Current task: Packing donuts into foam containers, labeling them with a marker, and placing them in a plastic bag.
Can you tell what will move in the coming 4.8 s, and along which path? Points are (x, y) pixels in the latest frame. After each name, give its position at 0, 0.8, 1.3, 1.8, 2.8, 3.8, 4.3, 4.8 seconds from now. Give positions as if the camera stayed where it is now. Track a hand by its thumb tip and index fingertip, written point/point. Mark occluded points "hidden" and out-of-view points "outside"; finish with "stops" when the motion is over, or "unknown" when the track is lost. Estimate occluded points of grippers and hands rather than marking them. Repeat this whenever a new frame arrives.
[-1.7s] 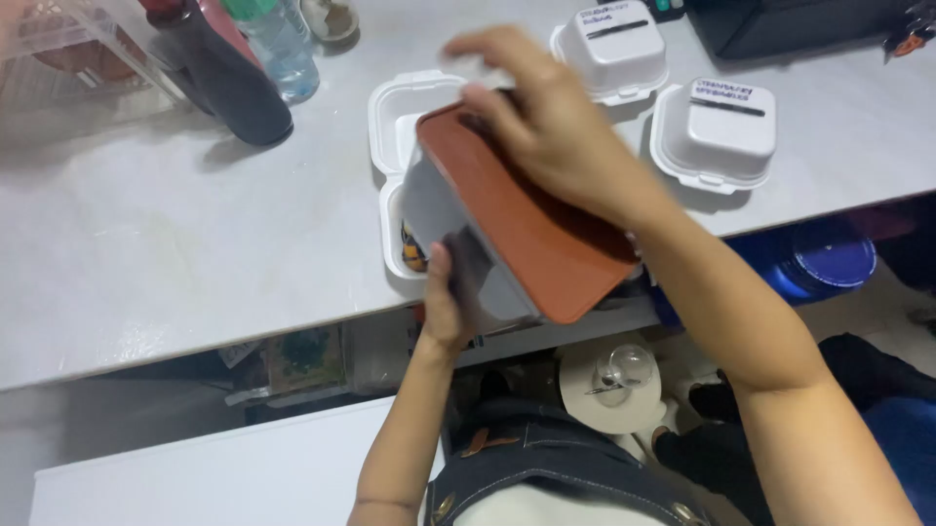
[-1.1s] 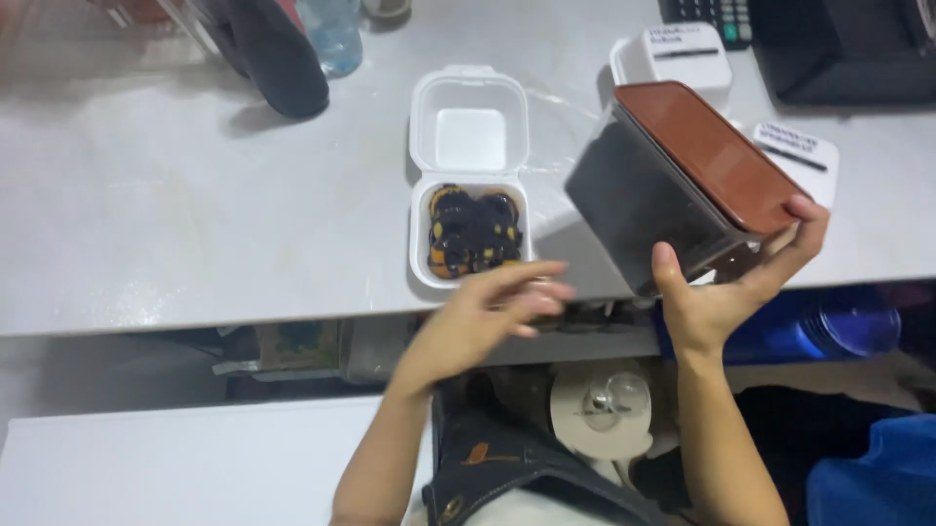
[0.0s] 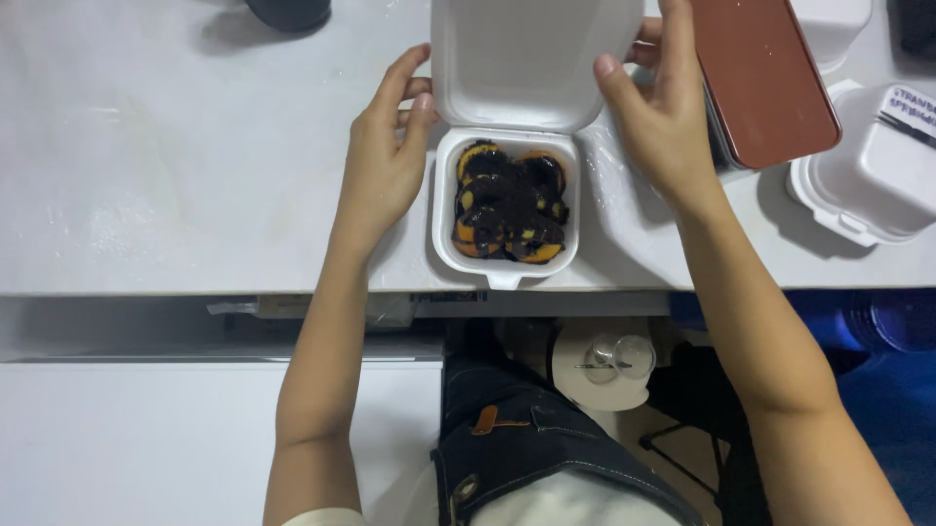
dark-filled container with brown lid: (753, 80) (753, 80) (753, 80) (753, 80) (753, 80) (753, 80) (766, 27) (386, 163)
unlabeled white foam donut box: (509, 161) (500, 215) (505, 223) (510, 216) (540, 207) (596, 180) (587, 176) (607, 178)
left hand: (430, 108)/(420, 56) (473, 300)/(491, 286) (494, 302)/(499, 288) (487, 299)/(483, 275) (448, 203)/(420, 178) (530, 185)/(492, 137) (548, 189)/(499, 136) (332, 277)/(301, 173)
right hand: (594, 63)/outside (531, 294)/(523, 288) (530, 305)/(527, 305) (518, 298)/(503, 290) (562, 294)/(586, 217) (667, 194)/(821, 112) (698, 75)/(849, 17) (378, 269)/(444, 184)

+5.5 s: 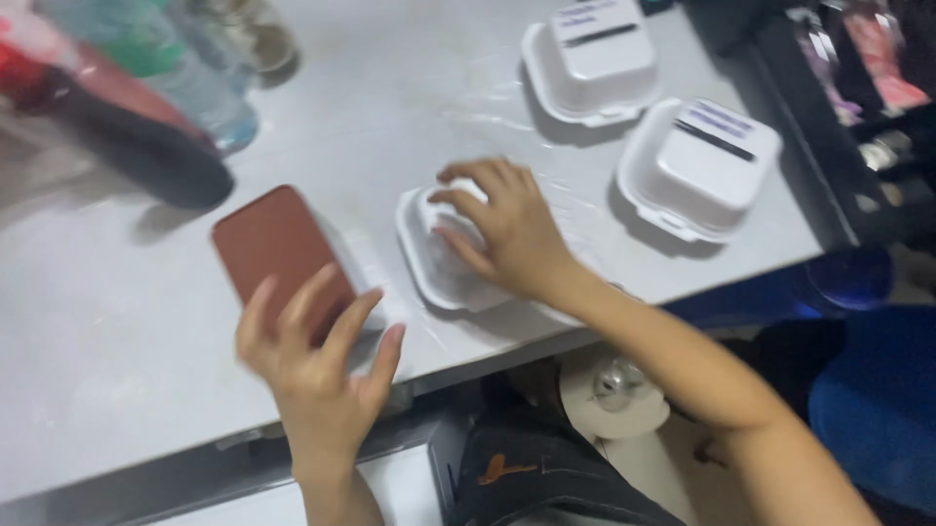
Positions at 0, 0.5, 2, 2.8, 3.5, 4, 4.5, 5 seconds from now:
dark-filled container with brown lid: (290, 266) (267, 265) (234, 251) (202, 271) stops
unlabeled white foam donut box: (450, 245) (477, 249) stops
clear plastic utensil container: hidden hidden outside (420, 400) (533, 448) (594, 491) (516, 473) (438, 403)
brown utensil container lid: hidden hidden outside (334, 364) (444, 400) (504, 413) (458, 403) (129, 509)
left hand: (398, 326)/(375, 299) (349, 304)/(345, 276) (289, 266)/(279, 245) (372, 457)/(317, 333) outside/(544, 380) outside/(639, 480) outside/(546, 430) outside
right hand: (436, 233)/(438, 204) outside outside (416, 438)/(412, 365) (502, 487)/(532, 361) outside/(611, 390) (511, 499)/(526, 375) (466, 479)/(509, 361)

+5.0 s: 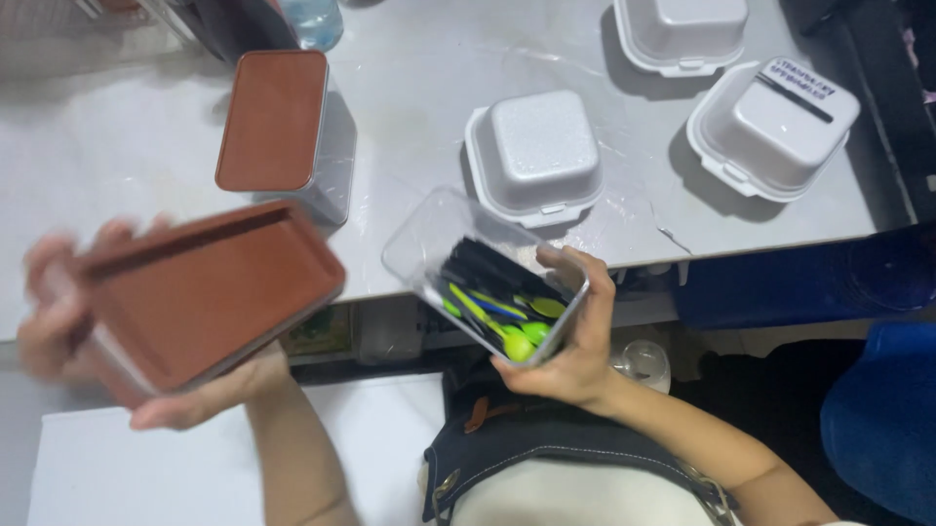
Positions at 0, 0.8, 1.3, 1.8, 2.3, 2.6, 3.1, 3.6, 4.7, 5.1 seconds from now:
clear plastic utensil container: (487, 281) (439, 160) stops
brown utensil container lid: (205, 304) (369, 253) (360, 241) (353, 252) stops
small black plastic fork: hidden hidden hidden (575, 108) (548, 130) (532, 144) (562, 130) stops
left hand: (158, 415)/(115, 268) (395, 296)/(305, 283) (385, 297)/(288, 285) (469, 257)/(412, 207) (513, 266)/(501, 273) (493, 214)/(498, 197) (611, 209)/(625, 180) (867, 16)/outside (843, 6)/outside (791, 107)/(774, 25)
right hand: (498, 362)/(561, 252) (436, 225)/(427, 205) (432, 223)/(427, 207) (594, 81)/(609, 71) (575, 95)/(572, 71) (519, 157)/(518, 117) (610, 152)/(605, 129) outside outside (863, 32)/outside

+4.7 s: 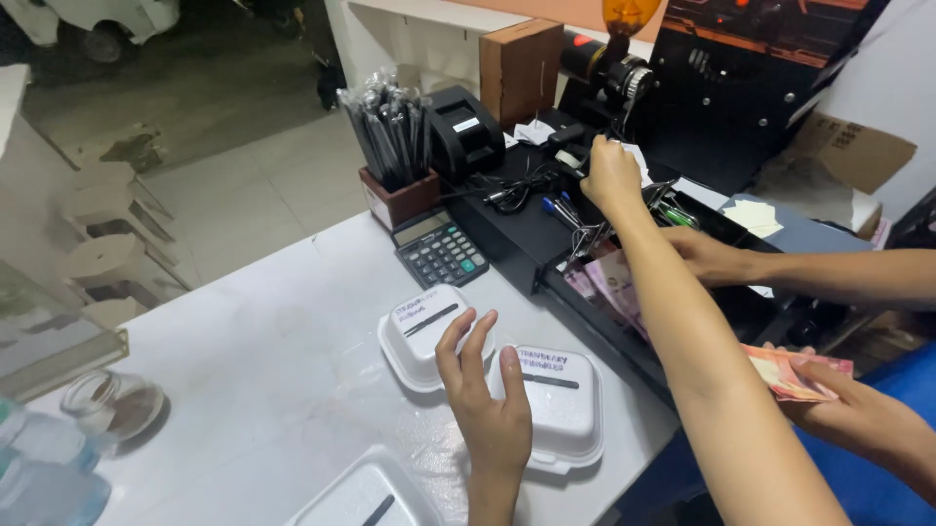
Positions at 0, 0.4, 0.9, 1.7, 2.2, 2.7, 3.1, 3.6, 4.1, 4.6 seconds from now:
black tape dispenser: hidden (524, 340) (465, 513) (463, 514) (464, 525) outside stops
left hand: (507, 349)/(494, 315) (506, 476)/(458, 414) outside outside/(448, 499) outside outside outside outside outside outside
right hand: (597, 175)/(604, 149) (529, 366)/(563, 330) (469, 519)/(502, 494) (487, 495)/(492, 492) outside outside outside outside (510, 525)/outside (505, 522)/outside

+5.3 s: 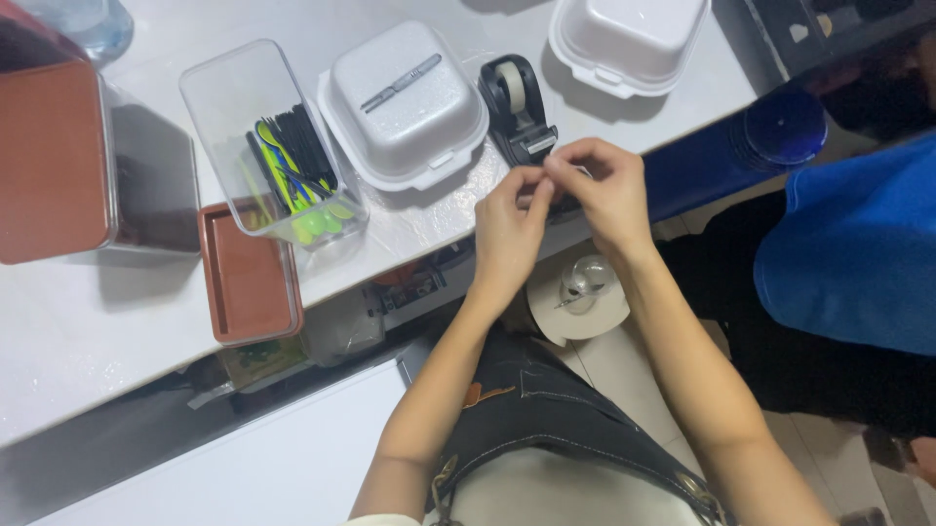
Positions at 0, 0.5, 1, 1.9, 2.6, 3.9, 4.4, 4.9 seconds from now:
piece of clear tape: (547, 168) (433, 71) (407, 82) (406, 82) (407, 90) hidden hidden hidden
white foam box labeled strawberry sprinkles: (626, 35) (626, 35) (626, 35) (626, 35) (626, 35) (626, 35) (626, 35) (635, 13)
left hand: (549, 181)/(549, 175) (436, 143)/(408, 100) (431, 135)/(392, 96) (431, 135)/(389, 90) (431, 136)/(390, 91) (431, 139)/(394, 94) (500, 133)/(484, 69) (612, 52)/(595, 4)
right hand: (552, 166)/(555, 163) (441, 71)/(439, 57) (418, 82)/(414, 63) (413, 79)/(413, 60) (415, 91)/(409, 68) (429, 109)/(436, 38) (506, 42)/(487, 46) (665, 39)/(686, 8)

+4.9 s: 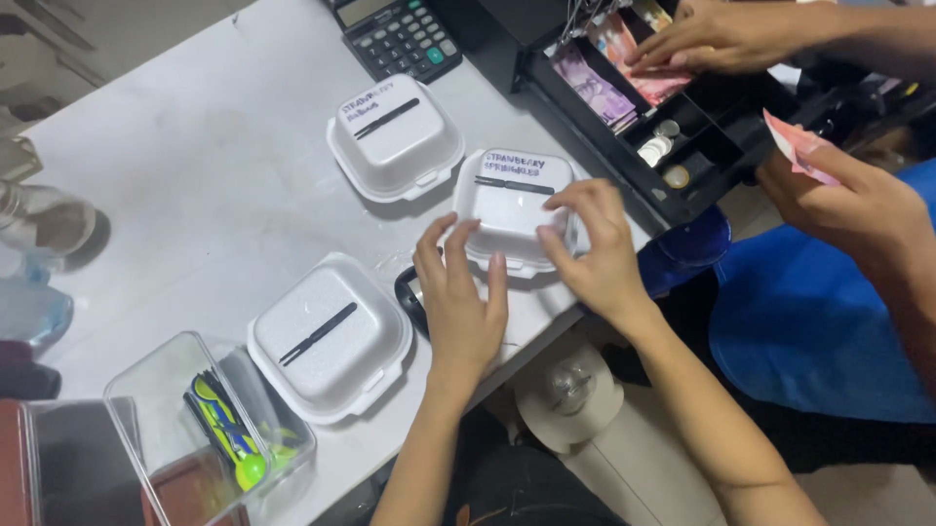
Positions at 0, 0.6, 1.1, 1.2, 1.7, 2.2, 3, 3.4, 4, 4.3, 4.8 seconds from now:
left hand: (499, 258)/(473, 224) (502, 258)/(495, 229) (537, 248)/(520, 205) (553, 221)/(534, 178) (592, 128)/(555, 36) (564, 284)/(547, 231) (236, 362)/(184, 336) (306, 367)/(233, 330) (422, 471)/(327, 382) (435, 424)/(368, 379) (415, 449)/(385, 409)
right hand: (545, 232)/(553, 208) (563, 237)/(602, 176) (566, 243)/(571, 199) (572, 225)/(570, 188) (589, 127)/(649, 26) (576, 271)/(572, 192) (355, 306)/(315, 226) (361, 326)/(319, 248) (443, 411)/(413, 291) (449, 382)/(439, 290) (464, 422)/(443, 318)

